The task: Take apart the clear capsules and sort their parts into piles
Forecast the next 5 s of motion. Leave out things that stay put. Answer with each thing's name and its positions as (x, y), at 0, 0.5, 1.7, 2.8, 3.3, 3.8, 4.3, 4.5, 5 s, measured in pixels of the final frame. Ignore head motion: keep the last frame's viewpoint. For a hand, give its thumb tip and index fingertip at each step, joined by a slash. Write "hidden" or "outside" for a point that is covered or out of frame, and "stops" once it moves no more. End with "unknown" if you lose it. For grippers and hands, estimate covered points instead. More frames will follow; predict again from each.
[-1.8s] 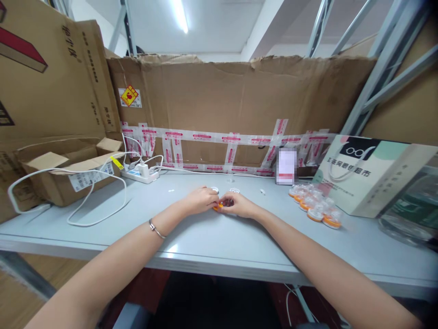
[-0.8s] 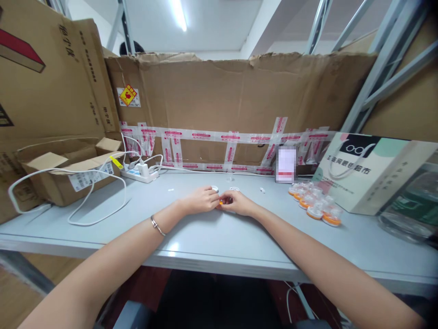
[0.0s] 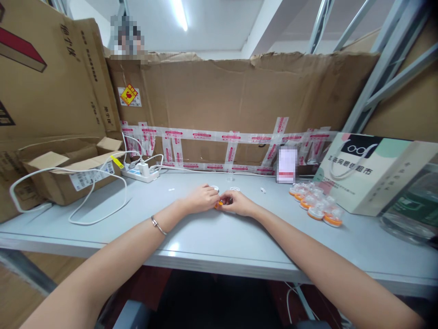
orange capsule base: (218, 206) (218, 205) (218, 205) (226, 184) (222, 188) (202, 181) (198, 187) stops
small white plastic strip: (171, 189) (171, 189) (179, 189) hidden (187, 193) stops
left hand: (219, 202)/(215, 202) (164, 186)/(165, 187) (177, 190)/(178, 190) (213, 194)/(215, 194) (219, 197)/(220, 195) (201, 182)/(204, 184) (196, 187)/(200, 189) (211, 194)/(213, 195) (221, 208)/(222, 207)
right hand: (218, 207)/(218, 206) (218, 209)/(218, 204) (218, 209)/(218, 204) (224, 188)/(225, 183) (222, 191)/(222, 186) (220, 188)/(220, 182) (222, 190)/(220, 187) (224, 188)/(223, 187) (226, 191)/(224, 192)

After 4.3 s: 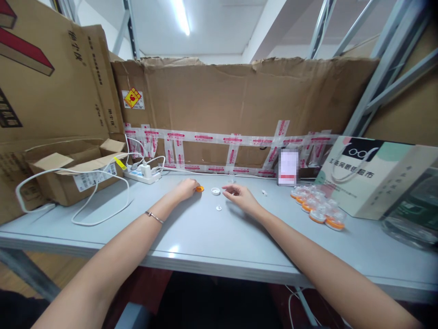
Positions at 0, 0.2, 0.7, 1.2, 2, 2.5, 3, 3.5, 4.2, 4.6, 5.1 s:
orange capsule base: (318, 218) (318, 218) (318, 218) (318, 218) (318, 218) (310, 214) (232, 207) (223, 207) stops
small white disc: (219, 207) (219, 207) (221, 208) (194, 181) (173, 186) stops
clear capsule dome: hidden hidden hidden hidden hidden hidden (233, 200) (223, 200) stops
left hand: (198, 189)/(201, 191) (212, 196)/(214, 197) (222, 210)/(223, 209) (193, 182)/(194, 185) (174, 185)/(174, 186) (180, 174)/(179, 175) (221, 204)/(220, 195) (227, 212)/(222, 207) (228, 216)/(220, 208) stops
right hand: (223, 193)/(222, 190) (226, 191)/(224, 189) (227, 194)/(225, 194) (229, 193)/(227, 194) (304, 186)/(308, 188) (306, 209)/(308, 206) (231, 203)/(232, 196) (222, 204)/(220, 197) (221, 208)/(229, 204) stops

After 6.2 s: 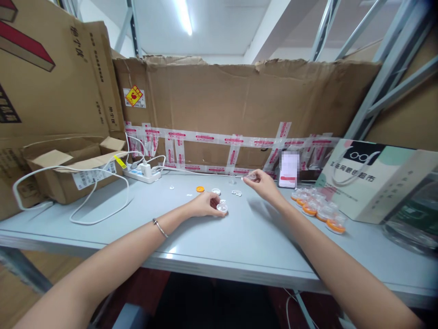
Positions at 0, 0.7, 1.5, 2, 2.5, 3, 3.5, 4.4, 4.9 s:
white plastic lens holder: (222, 203) (222, 203) (223, 196) (225, 192) (224, 189) (226, 185) (227, 191) (226, 191) (222, 191)
left hand: (226, 216)/(219, 208) (225, 215)/(221, 208) (224, 214)/(224, 208) (224, 193)/(227, 188) (224, 192)/(227, 188) (225, 188)/(230, 184) (225, 193)/(230, 191) (223, 193)/(227, 191) (226, 192)/(229, 189)
right hand: (243, 181)/(247, 180) (238, 179)/(243, 180) (222, 199)/(221, 199) (223, 197)/(222, 196) (226, 193)/(218, 190) (231, 186)/(223, 185) (228, 189)/(222, 187) (227, 190)/(223, 189) (226, 190)/(226, 190)

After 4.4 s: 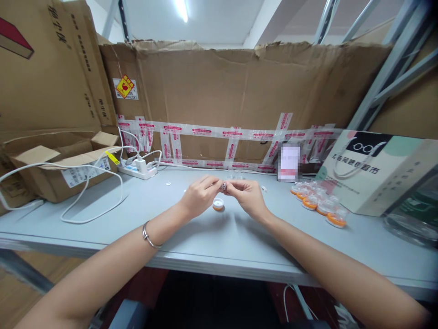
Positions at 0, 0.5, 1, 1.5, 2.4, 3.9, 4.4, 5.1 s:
white plastic lens holder: (223, 186) (220, 186) (209, 171) (214, 175) (221, 181) (209, 170) (215, 173) (267, 178)
left hand: (220, 189)/(224, 186) (224, 187)/(227, 183) (211, 174)/(213, 169) (216, 176)/(216, 175) (219, 184)/(224, 180) (210, 174)/(214, 172) (215, 178)/(213, 175) (215, 179)/(214, 176)
right hand: (224, 184)/(220, 184) (223, 185)/(223, 185) (242, 181)/(246, 181) (236, 178)/(236, 181) (224, 179)/(218, 181) (239, 186)/(240, 187) (231, 178)/(229, 177) (263, 176)/(266, 177)

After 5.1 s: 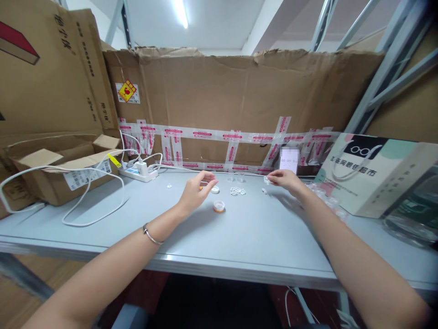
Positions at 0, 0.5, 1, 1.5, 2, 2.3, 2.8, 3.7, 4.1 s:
white plastic lens holder: (267, 180) (272, 194) stops
white round capsule insert: (219, 205) (220, 206) (219, 204) (226, 192) (222, 187) (223, 188) hidden hidden (218, 185)
left hand: (217, 182)/(215, 179) (221, 203)/(221, 197) (223, 214)/(218, 206) (219, 214)/(220, 208) (209, 199)/(210, 194) (191, 184)/(199, 184) (185, 187)/(195, 186) (171, 183)/(173, 184) (178, 175)/(179, 175)
right hand: (263, 178)/(266, 179) (256, 181)/(259, 182) (219, 213)/(221, 207) (225, 196)/(223, 192) (221, 190)/(222, 186) (220, 193)/(220, 185) (213, 191)/(211, 185) (211, 185)/(210, 179) (221, 203)/(218, 199)

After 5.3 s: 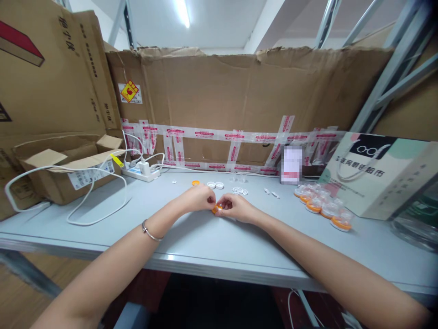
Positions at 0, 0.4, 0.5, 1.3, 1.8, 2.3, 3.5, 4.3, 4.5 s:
left hand: (209, 203)/(209, 205) (177, 186)/(180, 187) (181, 189)/(184, 192) (219, 216)/(216, 207) (219, 216)/(217, 209) (219, 217)/(215, 209) (219, 216)/(217, 209) (216, 207)/(214, 203) (217, 208)/(216, 207)

